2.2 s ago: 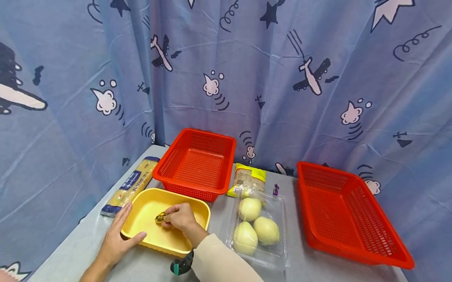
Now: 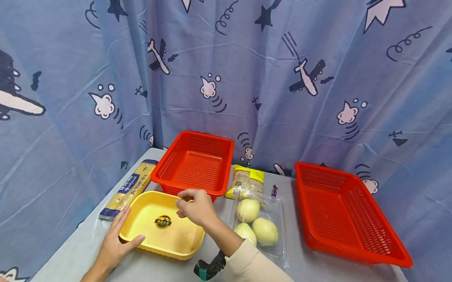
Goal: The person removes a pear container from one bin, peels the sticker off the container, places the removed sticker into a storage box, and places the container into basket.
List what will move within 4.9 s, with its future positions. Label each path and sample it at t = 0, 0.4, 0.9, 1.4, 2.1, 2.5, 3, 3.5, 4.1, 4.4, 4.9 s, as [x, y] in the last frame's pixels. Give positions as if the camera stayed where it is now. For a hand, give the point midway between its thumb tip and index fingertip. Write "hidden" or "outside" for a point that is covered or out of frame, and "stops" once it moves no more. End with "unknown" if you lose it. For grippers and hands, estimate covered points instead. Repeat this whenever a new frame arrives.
right hand: [184, 199] [194, 197] [213, 193] [238, 192] [273, 199] [287, 202] [295, 208] [292, 216] [287, 218] [284, 220] [284, 220]

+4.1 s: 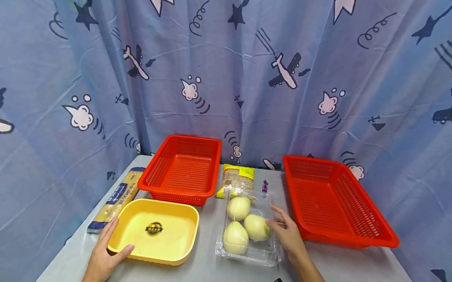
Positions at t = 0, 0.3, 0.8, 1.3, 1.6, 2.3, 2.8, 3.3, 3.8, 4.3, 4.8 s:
left hand: [135, 228] [134, 228] [127, 221] [135, 210] [145, 205] [183, 198] [206, 199] [227, 202] [238, 205] [244, 206] [245, 207]

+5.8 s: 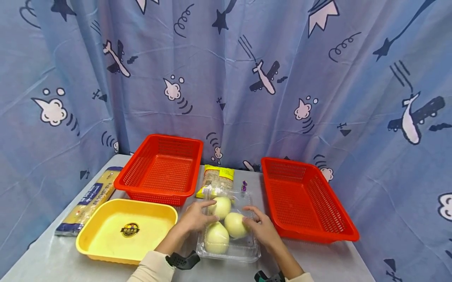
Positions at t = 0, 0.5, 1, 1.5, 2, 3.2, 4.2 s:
clear plastic container of pears: [228, 224] [229, 219] [223, 214] [216, 197] [195, 177] [169, 159] hidden
left hand: [225, 210] [225, 205] [220, 201] [210, 183] [191, 164] [164, 152] unknown
right hand: [250, 213] [250, 208] [248, 202] [240, 187] [220, 167] [190, 153] unknown

